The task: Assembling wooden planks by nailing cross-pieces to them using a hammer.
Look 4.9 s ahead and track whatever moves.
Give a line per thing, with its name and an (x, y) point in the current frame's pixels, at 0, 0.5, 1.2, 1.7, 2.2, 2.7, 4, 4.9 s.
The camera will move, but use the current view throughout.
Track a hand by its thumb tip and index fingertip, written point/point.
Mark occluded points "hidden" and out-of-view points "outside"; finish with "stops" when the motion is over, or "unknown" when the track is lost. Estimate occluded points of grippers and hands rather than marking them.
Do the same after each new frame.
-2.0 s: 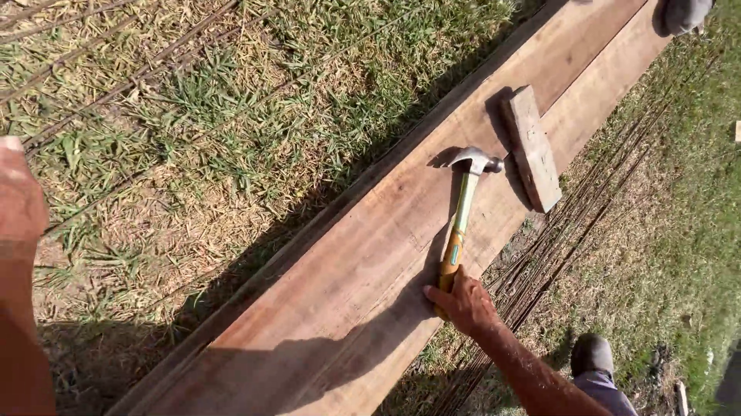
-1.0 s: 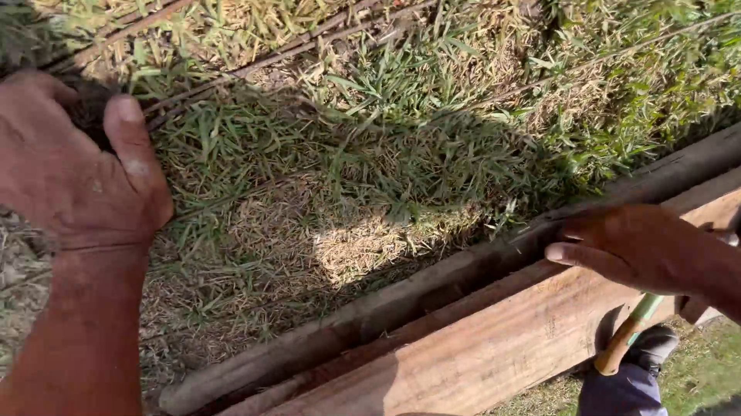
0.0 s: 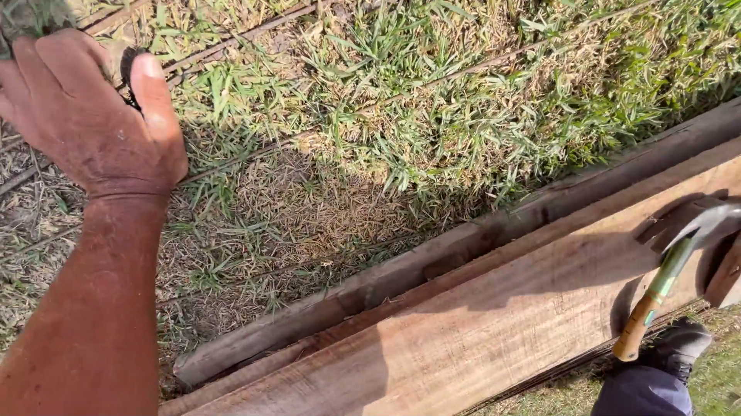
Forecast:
short pale wooden cross-piece: (727, 275) (723, 335) (469, 333) (471, 329) (493, 355) (489, 353) (512, 392) outside
left hand: (142, 49)/(93, 70) (130, 55)/(91, 64) (125, 49)/(88, 70) (416, 266)/(393, 238) (466, 317)/(441, 284) (468, 319)/(447, 291) (443, 380)/(452, 370) outside

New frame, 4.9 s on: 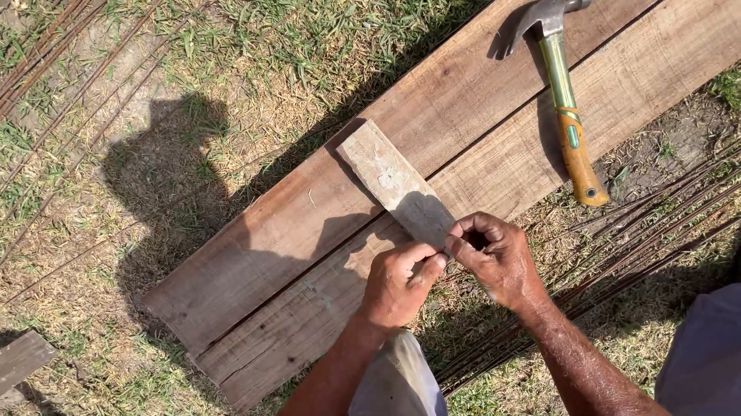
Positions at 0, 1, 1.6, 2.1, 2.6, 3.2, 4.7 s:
claw hammer with yellow-green handle: (563, 98) (584, 92) (474, 233) (501, 240) (461, 260) (480, 257) (634, 97)
short pale wooden cross-piece: (397, 187) (397, 187) (397, 187) (397, 187) (397, 187) (433, 194) (426, 179)
left hand: (440, 255)/(444, 258) (406, 169)/(411, 158) (397, 174)/(407, 164) (405, 170)/(408, 173) (389, 159)/(396, 143) (382, 100)/(362, 112) (379, 105)/(359, 109)
right hand: (441, 243)/(448, 239) (587, 161)/(598, 165) (492, 289)/(493, 298) (507, 294)/(504, 310) (485, 309)/(475, 305) (508, 301)/(485, 307) (637, 133)/(609, 163)

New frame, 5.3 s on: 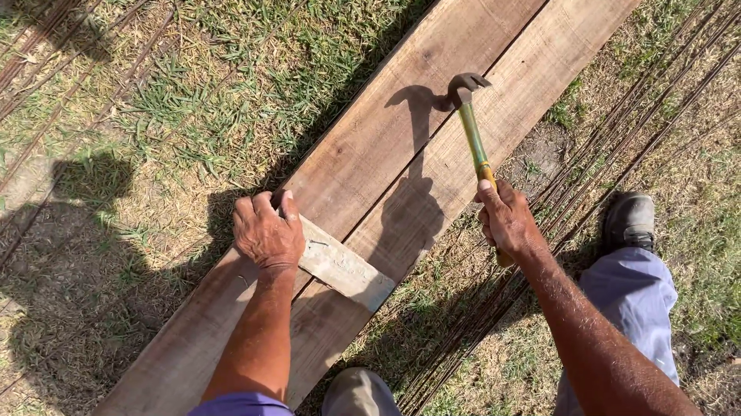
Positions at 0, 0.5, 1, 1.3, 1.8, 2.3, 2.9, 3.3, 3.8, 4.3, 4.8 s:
claw hammer with yellow-green handle: (479, 159) (479, 161) (470, 161) (454, 216) (391, 295) (391, 291) (407, 275) (391, 285) (375, 299) (375, 301) (502, 357)
short pale wooden cross-piece: (333, 261) (335, 261) (333, 261) (325, 268) (326, 275) (335, 268) (335, 268) (332, 273) (333, 278) (331, 281) (331, 274)
right hand: (484, 184)/(477, 203) (483, 184)/(476, 204) (470, 188)/(470, 206) (466, 256)/(454, 269) (409, 338)/(407, 346) (414, 334)/(414, 343) (423, 345)/(416, 342) (411, 327)/(410, 340) (404, 340)/(403, 353) (416, 356)/(404, 350) (425, 352)/(427, 370)

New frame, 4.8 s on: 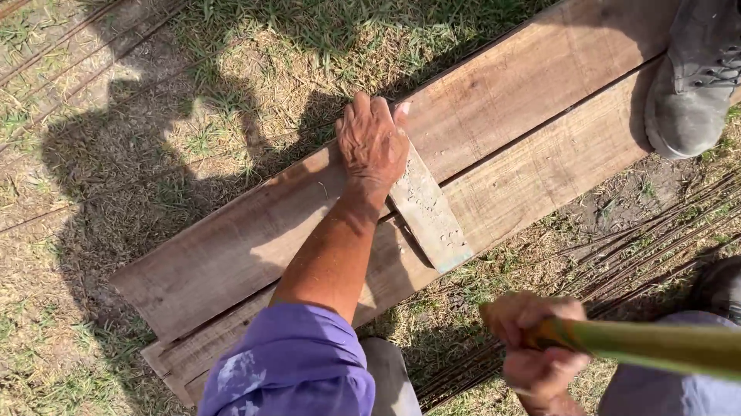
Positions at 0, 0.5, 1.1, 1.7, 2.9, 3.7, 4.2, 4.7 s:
claw hammer with yellow-green handle: (637, 344) (476, 271) (400, 158) (494, 357) (479, 290) (453, 191) (485, 181) (564, 127)
small steel nail: hidden hidden hidden (342, 200) (365, 141) (370, 149) stops
left hand: (401, 110)/(380, 118) (410, 122)/(380, 119) (302, 265)/(314, 277) (347, 200)/(355, 196) (361, 148)/(362, 141) (363, 157)/(366, 143) (403, 219)/(385, 231) (417, 236)/(415, 252)
right hand: (520, 318)/(517, 339) (488, 310)/(476, 337) (427, 186)/(406, 229) (511, 375)/(488, 380) (499, 326)/(496, 354) (486, 259)/(489, 244) (513, 255)/(517, 254) (574, 238)/(533, 233)

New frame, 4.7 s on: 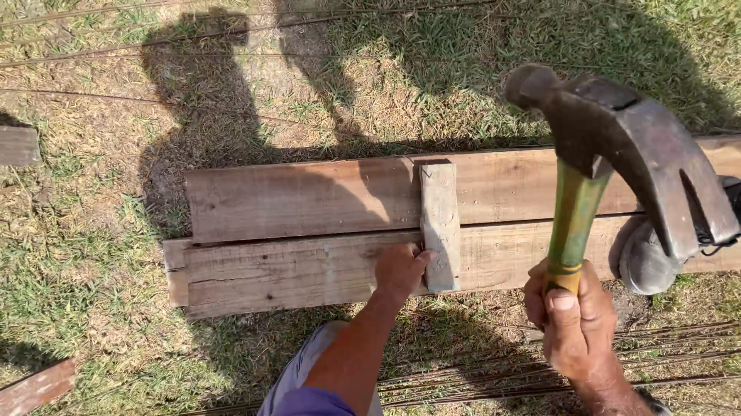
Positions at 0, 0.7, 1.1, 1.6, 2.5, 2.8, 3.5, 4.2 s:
claw hammer with yellow-green handle: (575, 214) (478, 223) (727, 298) (725, 251) (492, 235) (488, 296) (469, 337) (475, 336)
left hand: (432, 252)/(422, 265) (435, 252)/(424, 262) (435, 249)/(420, 256) (435, 250)/(421, 259) (434, 252)/(423, 257) (431, 275)/(432, 290) (432, 347)/(427, 355) (436, 247)/(441, 241)
right hand: (553, 282)/(527, 273) (514, 261)/(513, 276) outside/(672, 263) (715, 285)/(669, 264) (499, 281)/(496, 300) (460, 344)/(475, 350) (423, 381)/(434, 379) (441, 370)/(442, 382)

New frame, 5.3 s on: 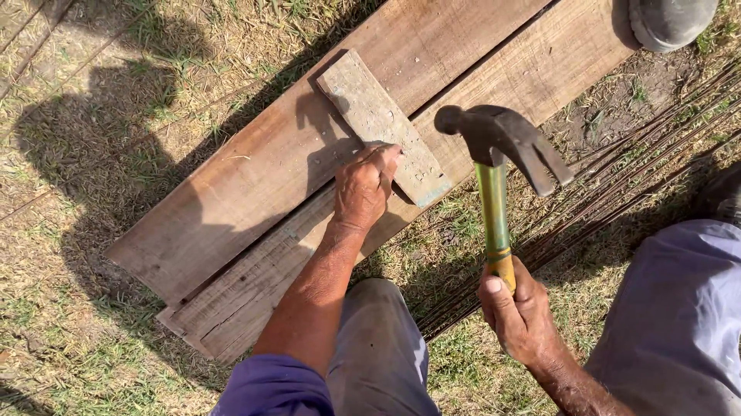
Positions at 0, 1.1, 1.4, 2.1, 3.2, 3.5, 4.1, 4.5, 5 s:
claw hammer with yellow-green handle: (496, 208) (577, 299) (488, 256) (487, 252) (470, 256) (516, 320) (457, 268) (402, 224) (444, 250)
left hand: (388, 159)/(399, 149) (279, 93)/(255, 109) (278, 92)/(252, 109) (293, 107)/(260, 102) (301, 123)/(261, 87) (306, 140)/(265, 95) (314, 135)/(268, 88) (314, 135)/(269, 90) (315, 132)/(274, 95)
right hand: (485, 280)/(480, 288) (555, 309)/(547, 313) (480, 276)/(470, 276) (472, 275)/(474, 280) (447, 263)/(447, 276) (488, 312)/(484, 315) (408, 307)/(415, 301) (379, 290)/(388, 295) (405, 290)/(401, 297)

